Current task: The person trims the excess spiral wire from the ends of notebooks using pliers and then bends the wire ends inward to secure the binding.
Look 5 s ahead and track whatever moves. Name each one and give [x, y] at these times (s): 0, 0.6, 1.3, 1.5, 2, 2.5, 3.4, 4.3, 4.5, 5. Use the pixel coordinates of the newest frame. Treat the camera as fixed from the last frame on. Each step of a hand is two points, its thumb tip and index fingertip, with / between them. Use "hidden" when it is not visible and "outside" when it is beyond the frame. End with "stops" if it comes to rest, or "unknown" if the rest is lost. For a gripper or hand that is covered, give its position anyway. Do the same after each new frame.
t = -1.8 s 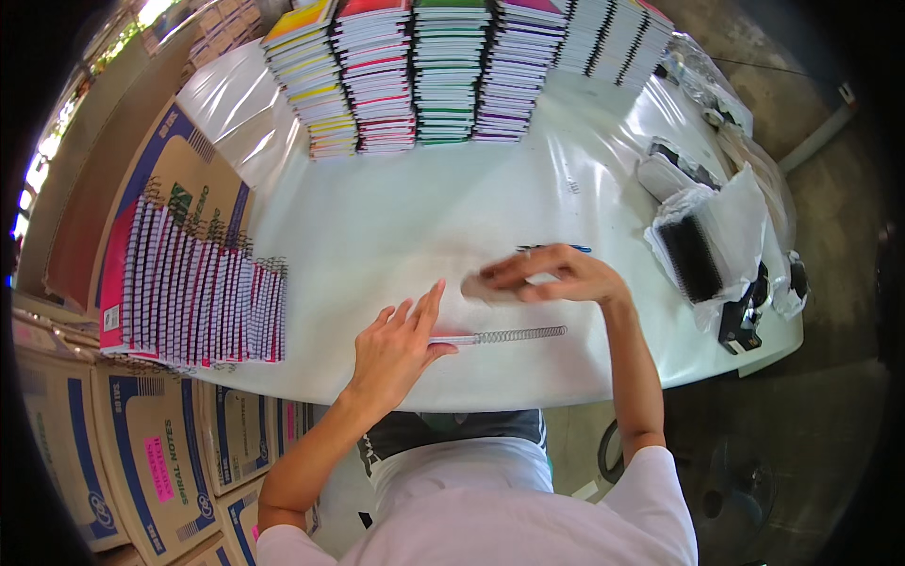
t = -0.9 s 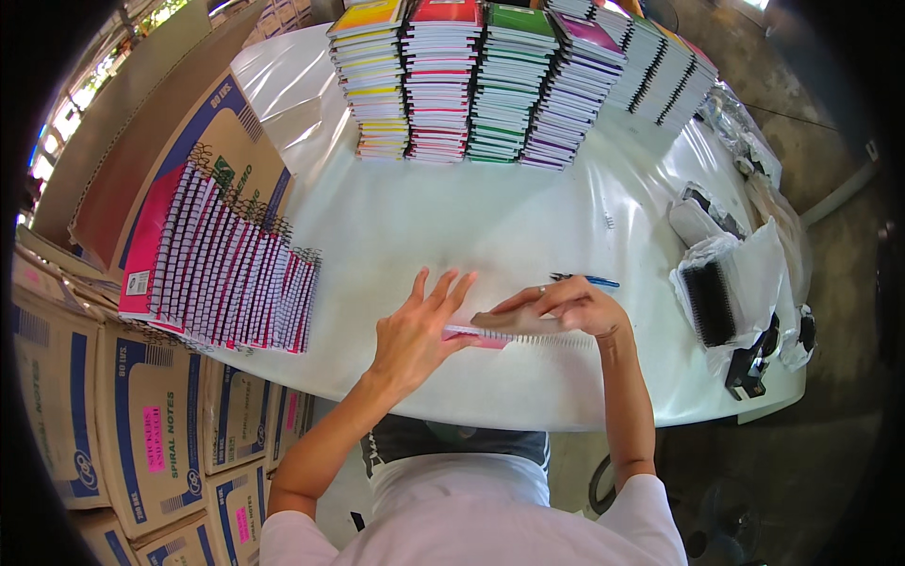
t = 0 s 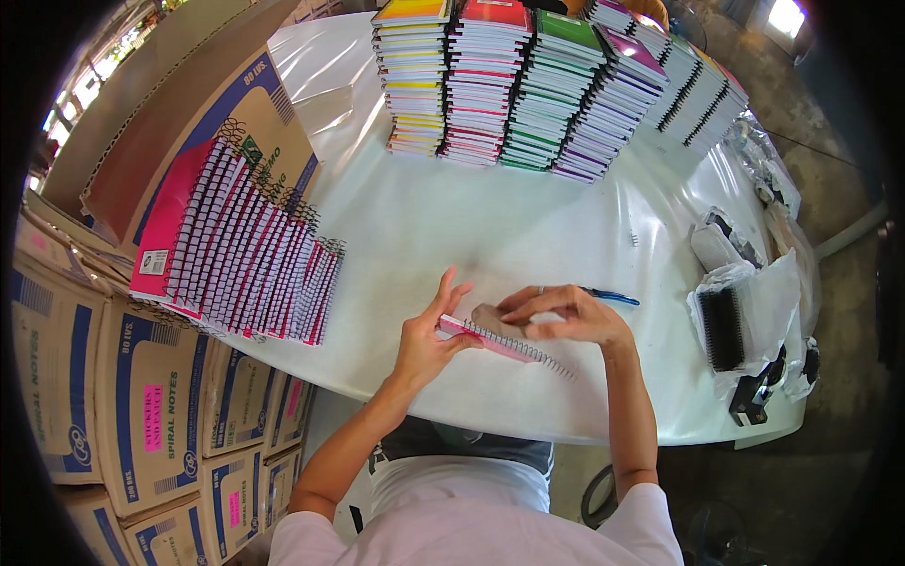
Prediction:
pink spiral notebook: [488, 341] [496, 346] [483, 297] [482, 286] [478, 280] [467, 281] [194, 213] [184, 216] [184, 216] [185, 223]
brown rubber pad: [501, 321] [475, 323] [547, 289] stops
blue-handled pliers: [605, 296] [605, 296] [601, 315] [511, 366] [497, 359] [457, 357] stops
left hand: [483, 344]/[448, 265] [479, 337]/[429, 260] [472, 319]/[467, 279] [469, 319]/[467, 277] [467, 316]/[466, 273] [404, 394]/[389, 294] [215, 307]/[185, 265] [177, 369]/[130, 348] [270, 353]/[254, 341] [301, 326]/[282, 325]
right hand: [530, 338]/[511, 324] [503, 336]/[487, 316] [598, 334]/[603, 303] [498, 380]/[504, 342] [485, 375]/[479, 344] [462, 308]/[455, 243] [263, 189]/[203, 191] [341, 99]/[328, 92] [342, 162]/[324, 198] [323, 175]/[297, 215]

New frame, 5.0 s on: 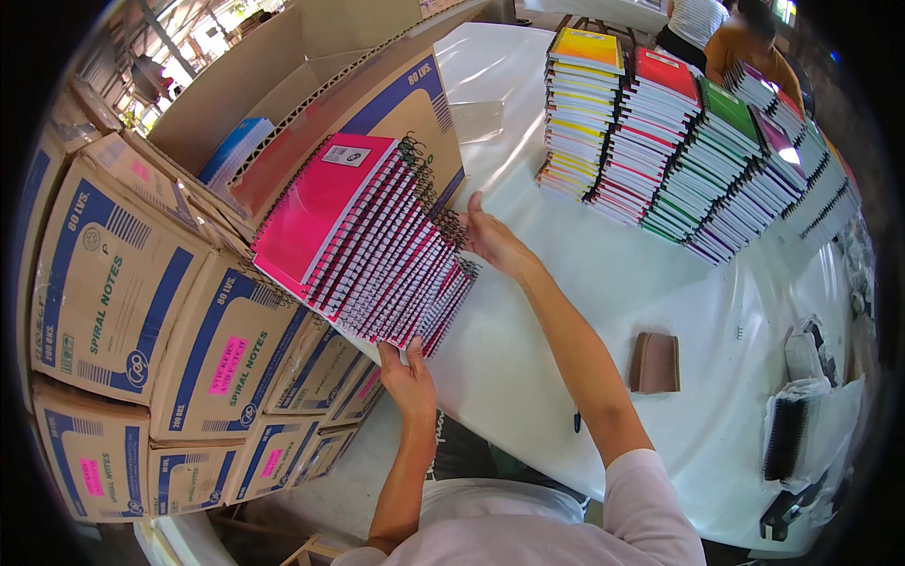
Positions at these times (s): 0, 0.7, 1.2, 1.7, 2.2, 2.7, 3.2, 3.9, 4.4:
pink spiral notebook: [322, 207] [354, 198] [322, 205] [359, 201] [385, 196] [379, 195] [388, 176] stops
blue-handled pliers: [577, 420] [577, 420] [577, 420] [577, 420] [577, 420] [577, 420] [593, 418] [567, 425] [482, 329]
stack of pink spiral notebooks: [375, 252] [390, 249] [377, 255] [399, 254] [419, 256] [416, 253] [412, 249] [449, 359] [449, 359]
left hand: [417, 334]/[396, 326] [422, 337]/[389, 326] [426, 333]/[372, 330] [430, 355]/[411, 333] [431, 345]/[420, 333] [434, 342]/[413, 338] [423, 335]/[407, 326] [487, 214]/[544, 115] [496, 222]/[578, 211]
right hand: [471, 193]/[434, 223] [483, 207]/[449, 244] [441, 197]/[414, 227] [483, 248]/[466, 261] [489, 353]/[485, 289] [493, 340]/[482, 292] [578, 400]/[599, 375] [508, 370]/[518, 336] [507, 251]/[415, 296]

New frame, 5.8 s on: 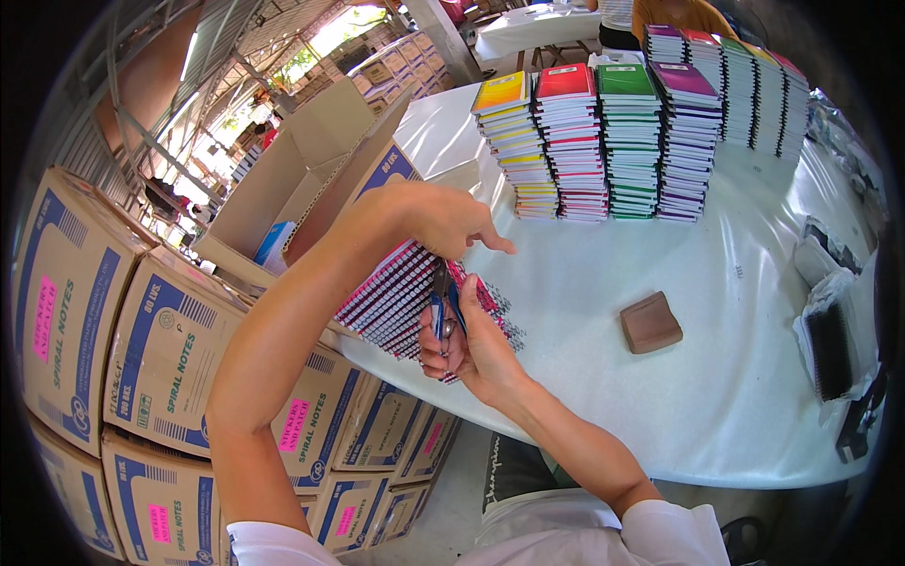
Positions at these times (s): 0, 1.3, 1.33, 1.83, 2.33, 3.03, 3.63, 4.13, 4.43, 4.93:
blue-handled pliers: [444, 300] [449, 307] [449, 308] [453, 316] [455, 325] [457, 334] [456, 337] [461, 341] [463, 333] [464, 342]
left hand: [442, 250]/[509, 250] [453, 267]/[485, 271] [453, 269]/[484, 272] [457, 278]/[482, 278] [460, 288]/[486, 287] [461, 286]/[488, 284] [462, 292]/[485, 283] [465, 293]/[483, 291] [468, 301]/[473, 290] [469, 297]/[473, 288]
right hand: [477, 273]/[425, 324] [482, 288]/[444, 335] [482, 291]/[443, 339] [488, 300]/[447, 345] [489, 310]/[446, 354] [491, 309]/[439, 351] [489, 311]/[439, 354] [492, 319]/[441, 359] [489, 313]/[448, 359] [493, 322]/[446, 363]

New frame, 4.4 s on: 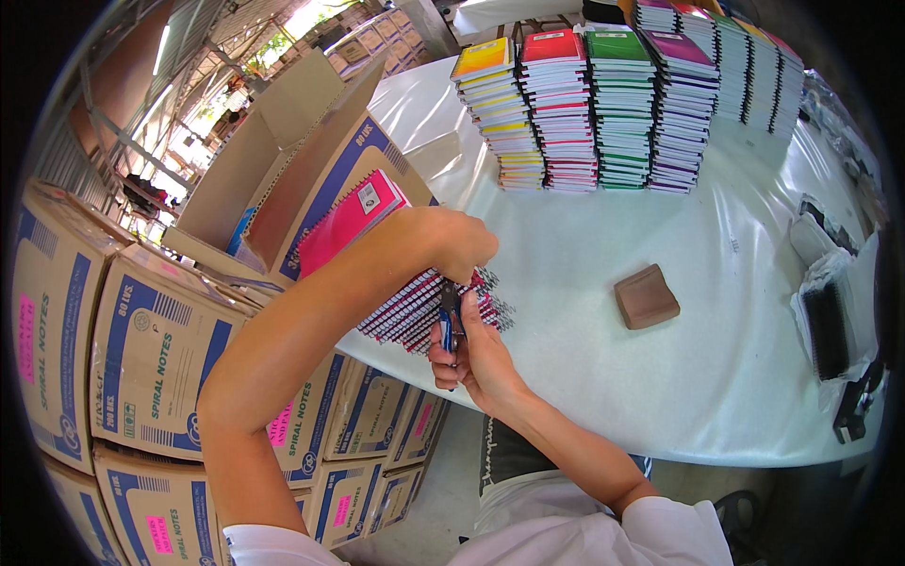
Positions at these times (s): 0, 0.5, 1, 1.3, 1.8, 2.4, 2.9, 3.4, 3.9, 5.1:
blue-handled pliers: [450, 314] [451, 324] [455, 321] [476, 354] [612, 342] [561, 338] [678, 292] [798, 346] [488, 346] [461, 326]
left hand: [454, 277]/[458, 266] [454, 273]/[458, 264] [460, 276]/[468, 266] [461, 264]/[486, 258] [472, 231]/[501, 234] [535, 353]/[543, 323] [651, 280]/[665, 264] [817, 188]/[799, 184] [512, 269]/[529, 241] [468, 274]/[505, 272]
right hand: [477, 290]/[435, 341] [482, 300]/[433, 346] [478, 292]/[446, 342] [492, 322]/[464, 370] [616, 328]/[595, 354] [554, 358]/[569, 339] [674, 304]/[682, 285] [787, 336]/[782, 337] [524, 316]/[469, 363] [491, 295]/[444, 344]

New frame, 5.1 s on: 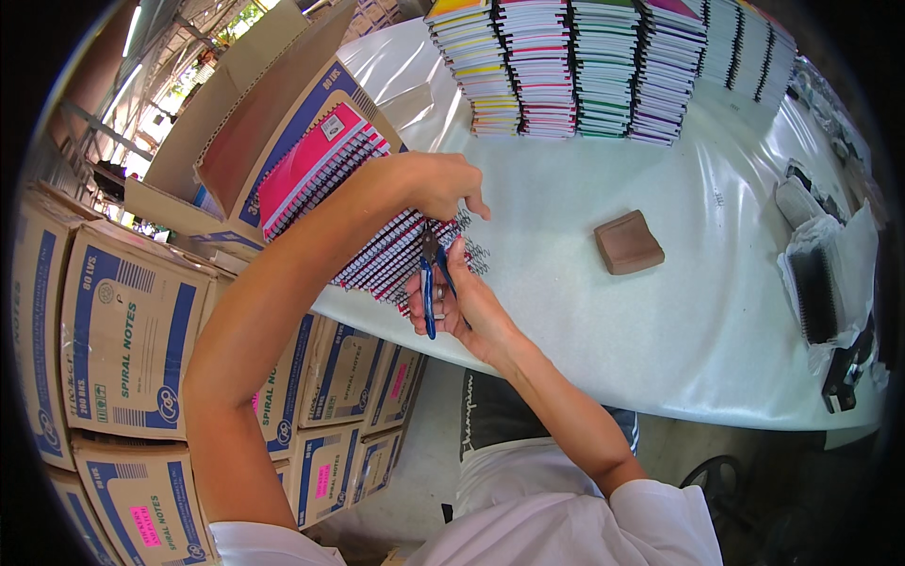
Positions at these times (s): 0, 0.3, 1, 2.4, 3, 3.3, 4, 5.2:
blue-handled pliers: [431, 269] [433, 262] [444, 264] [452, 279] [455, 279] [458, 270] [453, 280] [460, 277]
left hand: [438, 215]/[479, 214] [440, 226]/[469, 223] [430, 215]/[469, 221] [447, 225]/[463, 224] [457, 227]/[456, 223] [453, 217]/[444, 221] [445, 215]/[450, 215] [472, 234]/[485, 212]
right hand: [464, 234]/[414, 289] [462, 232]/[419, 287] [473, 232]/[431, 286] [483, 246]/[434, 296] [482, 251]/[438, 298] [488, 240]/[440, 287] [481, 248]/[437, 296] [484, 246]/[442, 294]

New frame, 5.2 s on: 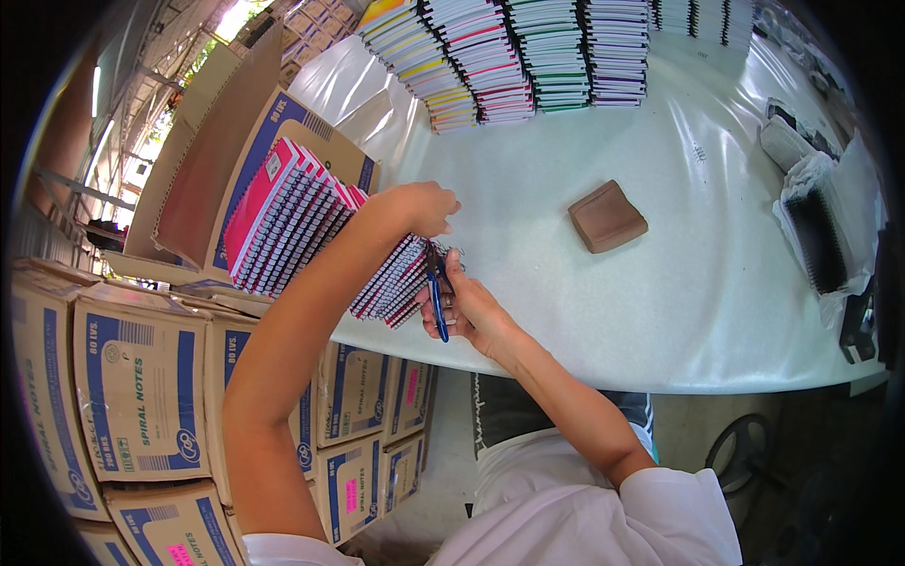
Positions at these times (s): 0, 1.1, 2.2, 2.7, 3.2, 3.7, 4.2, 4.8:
blue-handled pliers: [436, 283] [440, 279] [440, 292] [443, 300] stops
left hand: [445, 236]/[456, 210] [425, 223]/[479, 217] [436, 248]/[488, 223] [442, 248]/[491, 224] [440, 250]/[490, 220] [445, 246]/[493, 220] [440, 260]/[490, 222] [440, 247]/[491, 222]
right hand: [454, 247]/[422, 302] [456, 250]/[428, 302] [458, 263]/[426, 314] [462, 269]/[431, 318] stops

